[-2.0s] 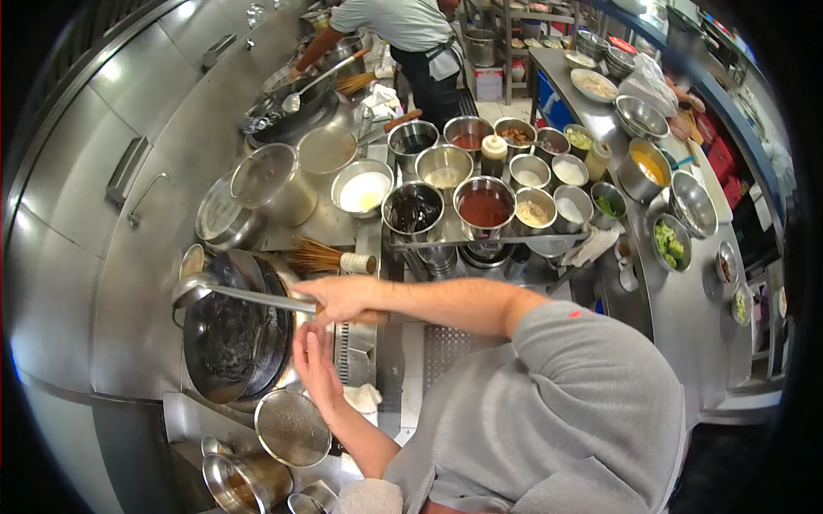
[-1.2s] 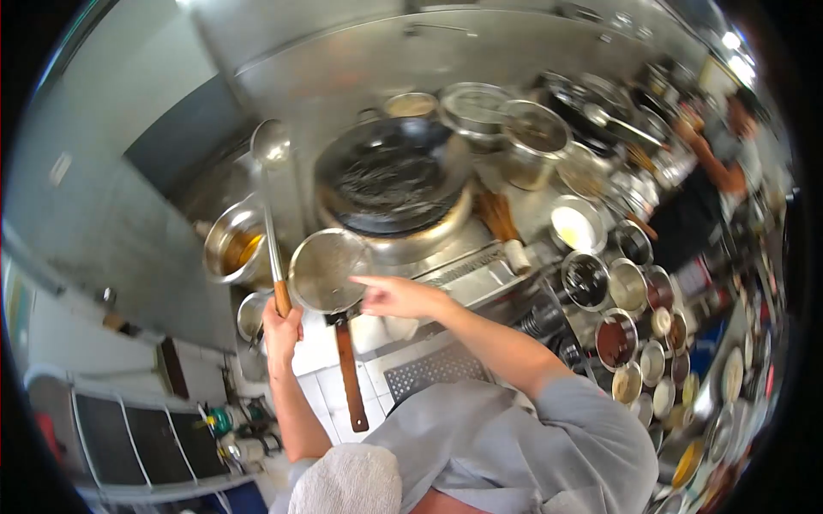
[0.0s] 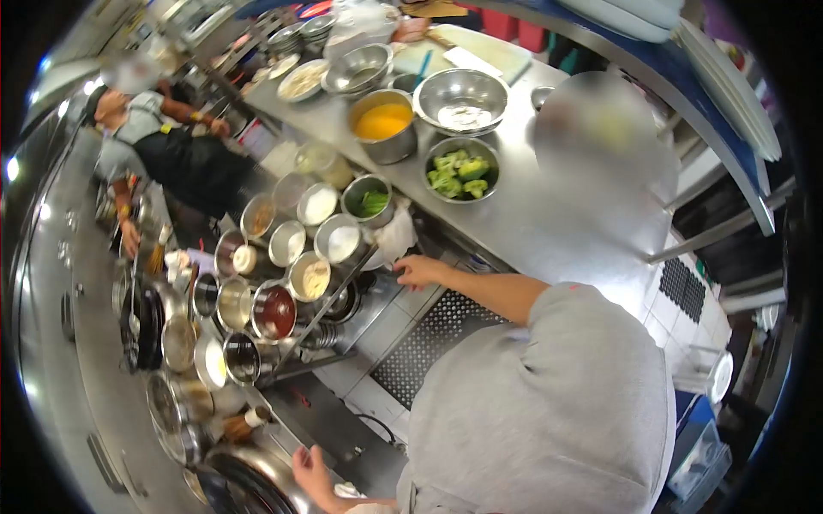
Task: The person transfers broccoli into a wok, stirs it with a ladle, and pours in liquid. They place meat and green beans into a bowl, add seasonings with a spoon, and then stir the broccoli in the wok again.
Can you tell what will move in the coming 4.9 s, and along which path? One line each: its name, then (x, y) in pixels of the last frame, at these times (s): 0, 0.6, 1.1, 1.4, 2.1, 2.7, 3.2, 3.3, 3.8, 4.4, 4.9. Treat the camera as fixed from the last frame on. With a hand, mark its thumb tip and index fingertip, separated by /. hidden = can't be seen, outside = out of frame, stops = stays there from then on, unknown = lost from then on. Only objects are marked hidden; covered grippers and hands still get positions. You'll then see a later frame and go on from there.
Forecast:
medium steel bowl: (463, 171) (474, 180) (568, 229) (565, 230) (401, 314) outside outside outside outside outside outside
broccoli florets: (459, 175) (470, 184) (563, 230) (560, 230) (400, 309) outside (248, 510) stops
left hand: (314, 452)/(302, 451) (413, 269)/(398, 259) (398, 249)/(399, 247) (395, 247)/(390, 247) (380, 356)/(383, 355) outside outside outside outside outside outside
right hand: (400, 278)/(397, 271) (506, 196)/(505, 204) (617, 246)/(598, 260) (604, 241)/(597, 253) (414, 281)/(423, 282) (338, 356)/(344, 354) (383, 351)/(388, 347) (390, 350)/(394, 343) (439, 318)/(446, 314) (406, 343)/(410, 339) (330, 462)/(336, 460)

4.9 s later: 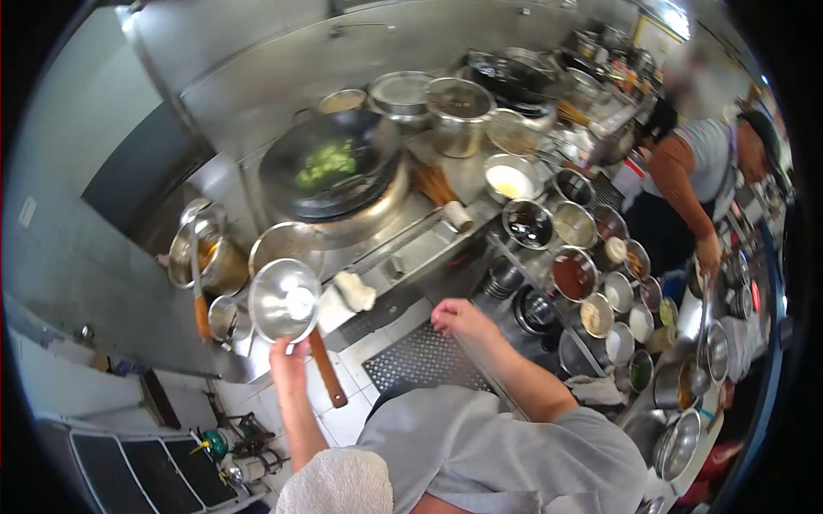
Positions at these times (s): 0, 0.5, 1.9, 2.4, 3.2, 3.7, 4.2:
long steel ladle with wooden handle: (195, 272) (195, 272) (389, 149) (386, 151) (391, 114) (411, 92) (403, 83)
medium steel bowl: (284, 301) (271, 371) (297, 275) (299, 258) (294, 256) (284, 277) (300, 271)
left hand: (286, 336)/(284, 328) (285, 405)/(277, 395) (304, 310)/(297, 303) (301, 293)/(295, 287) (285, 289)/(283, 281) (293, 308)/(287, 299) (298, 305)/(295, 298)
right hand: (435, 313)/(434, 318) (200, 263)/(210, 276) (412, 169)/(400, 156) (413, 168)/(403, 150) (401, 140)/(398, 129) (409, 84)/(407, 86) (409, 66)/(410, 72)

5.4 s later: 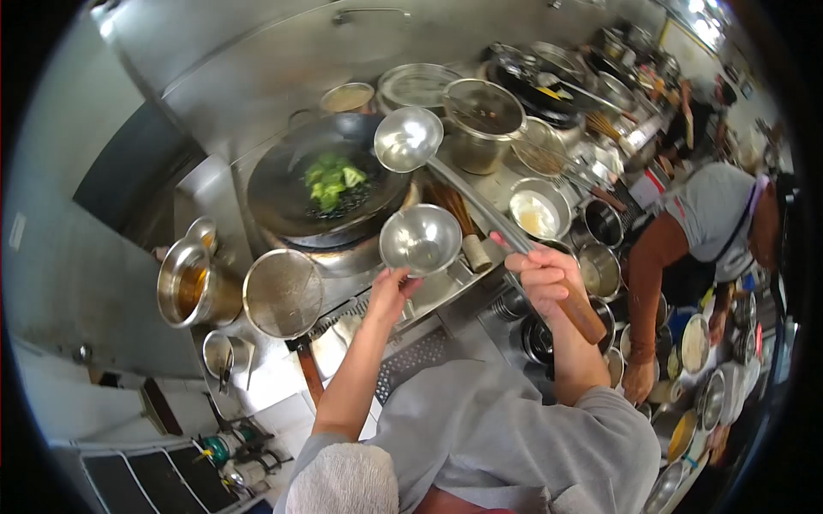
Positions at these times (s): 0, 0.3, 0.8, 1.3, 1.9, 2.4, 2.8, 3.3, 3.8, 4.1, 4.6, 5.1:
long steel ladle with wooden handle: (481, 209) (525, 250) (531, 263) (521, 267) (521, 254) (470, 178) (391, 150) (368, 168) (383, 193) stops
medium steel bowl: (420, 240) (439, 217) (438, 229) (431, 232) (422, 232) (413, 247) (416, 252) (399, 268) (381, 282) (432, 300) (555, 484) outside
left hand: (405, 271)/(406, 266) (434, 237)/(432, 230) (422, 249)/(423, 252) (419, 258)/(439, 259) (419, 260)/(443, 259) (402, 278)/(407, 277) (405, 280)/(407, 281) (384, 301)/(383, 299) (366, 315)/(363, 309) (419, 341)/(416, 330) (552, 498)/(553, 497) (529, 482)/(528, 477)
right hand: (542, 250)/(503, 237) (554, 303)/(536, 277) (543, 327)/(534, 287) (532, 329)/(523, 299) (529, 316)/(526, 274) (509, 244)/(500, 203) (417, 185)/(410, 171) (392, 188)/(387, 182) (706, 239)/(651, 158) (546, 421)/(557, 391) (514, 513)/(524, 507) outside

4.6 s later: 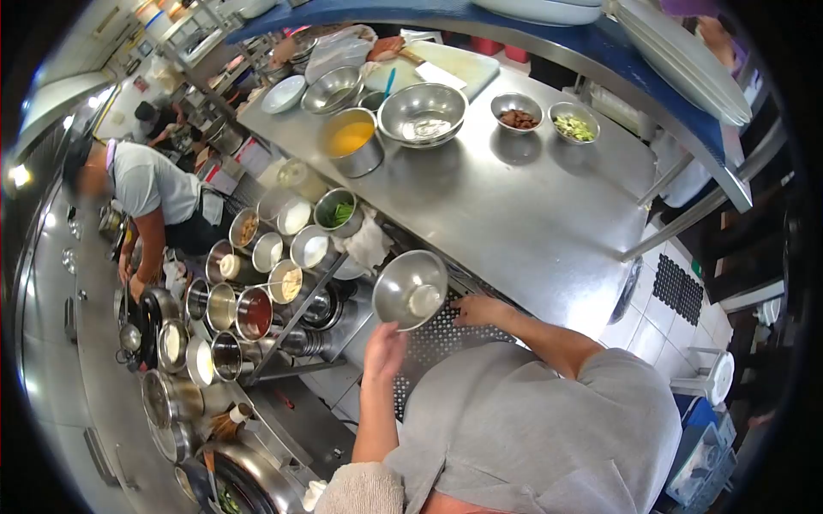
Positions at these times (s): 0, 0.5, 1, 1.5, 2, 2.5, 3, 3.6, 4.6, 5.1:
medium steel bowl: (410, 290) (474, 164) stops
small steel bowl of chopped green vegetables: (574, 125) (574, 125) (574, 125) (574, 125) (575, 123) (547, 75) (282, 120) (287, 113) stops
left hand: (392, 322)/(393, 320) (406, 331)/(405, 329) (412, 426)/(411, 428) (392, 423)/(393, 423) (400, 425)/(406, 425) (368, 402)/(371, 402) (354, 397)/(357, 395) (372, 412)/(376, 411) (362, 351)/(362, 351) (354, 262)/(354, 263)
right hand: (457, 326)/(454, 308) (460, 301)/(454, 286) (457, 242)/(458, 240) (583, 142)/(577, 151) (579, 133)/(578, 134) (562, 86)/(556, 85) (293, 119)/(294, 120) (290, 129)/(295, 124) (362, 252)/(363, 249) (356, 253)/(355, 250)

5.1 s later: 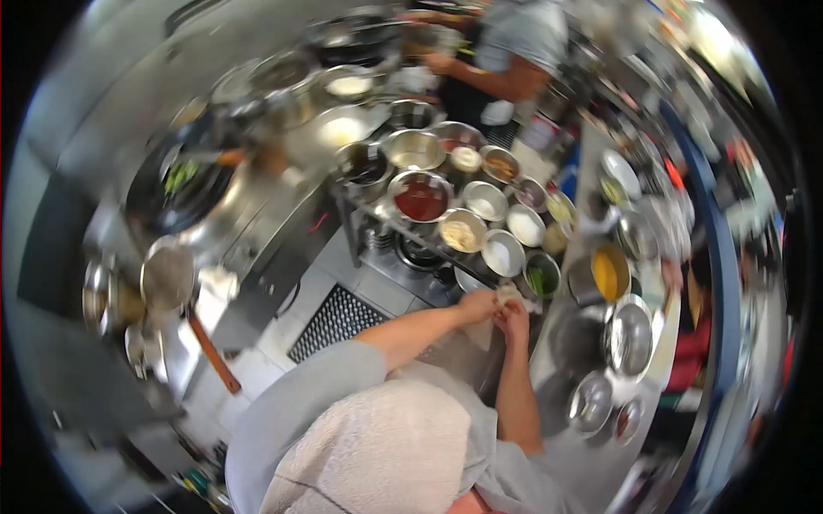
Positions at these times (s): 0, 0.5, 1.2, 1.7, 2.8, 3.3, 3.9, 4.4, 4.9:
small steel bowl of meat pieces: (626, 421) (626, 421) (627, 419) (627, 416) (444, 253) (391, 226) (408, 200) (402, 202) (451, 191)
scallion pieces: hidden hidden hidden hidden hidden hidden hidden (559, 210) (540, 154)
left hand: (498, 308)/(495, 305) (375, 329)/(378, 317) (398, 327)/(398, 330) (468, 313)/(465, 296) (413, 245)/(411, 247) (358, 240)/(366, 231) (383, 225)/(384, 216) (378, 227)/(379, 220) (422, 207)/(424, 204)
right hand: (502, 304)/(503, 300) (613, 443)/(617, 437) (625, 435)/(623, 431) (625, 447)/(626, 440) (475, 273)/(470, 279) (509, 266)/(505, 270) (557, 215)/(553, 203) (559, 209)/(560, 205) (541, 162)/(540, 158)

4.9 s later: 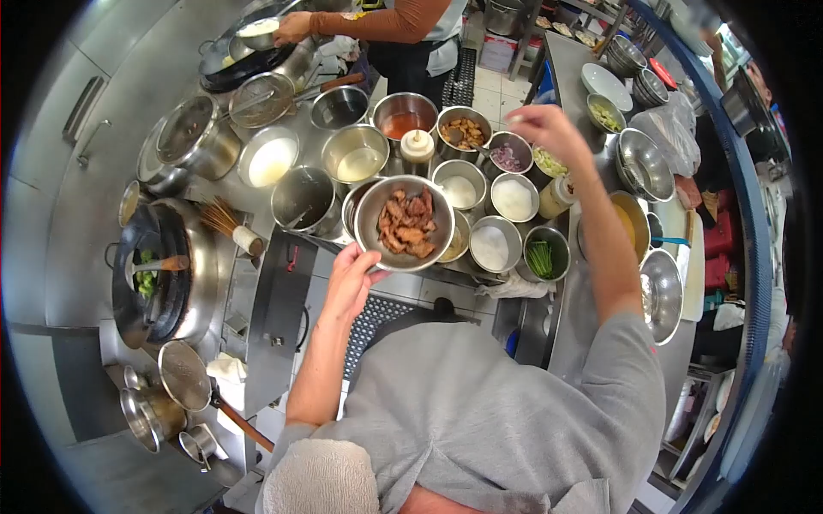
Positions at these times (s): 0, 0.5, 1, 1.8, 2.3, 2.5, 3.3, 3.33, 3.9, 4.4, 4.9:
small steel bowl of meat pieces: (404, 222) (378, 236) (318, 283) (333, 260) (355, 259) (398, 234) (399, 243) (393, 250) (358, 307) (340, 363) (326, 359)
small metal spoon: (472, 143) (472, 139) (472, 137) (472, 140) (479, 140) (489, 145) (487, 143) (484, 140) (472, 152) stops
scallion pieces: (509, 120) (384, 241) (325, 283) (342, 261) (364, 261) (406, 238) (407, 245) (401, 253) (364, 310) (347, 366) (335, 361)
left hand: (376, 253)/(378, 247) (352, 265)/(355, 258) (309, 323)/(305, 302) (319, 300)/(316, 278) (341, 297)/(339, 274) (373, 271)/(377, 250) (374, 276)/(378, 261) (369, 284)/(372, 269) (338, 344)/(339, 331) (318, 389)/(321, 375) (313, 391)/(313, 371)
right hand: (513, 132)/(510, 124) (444, 158)/(444, 151) (483, 142)/(486, 139) (473, 148)/(474, 149) (491, 150)/(485, 146) (502, 155)/(497, 152) (507, 151)/(503, 150) (504, 142)/(499, 144) (445, 248)/(450, 262) (498, 279)/(501, 277) (471, 270)/(471, 261)

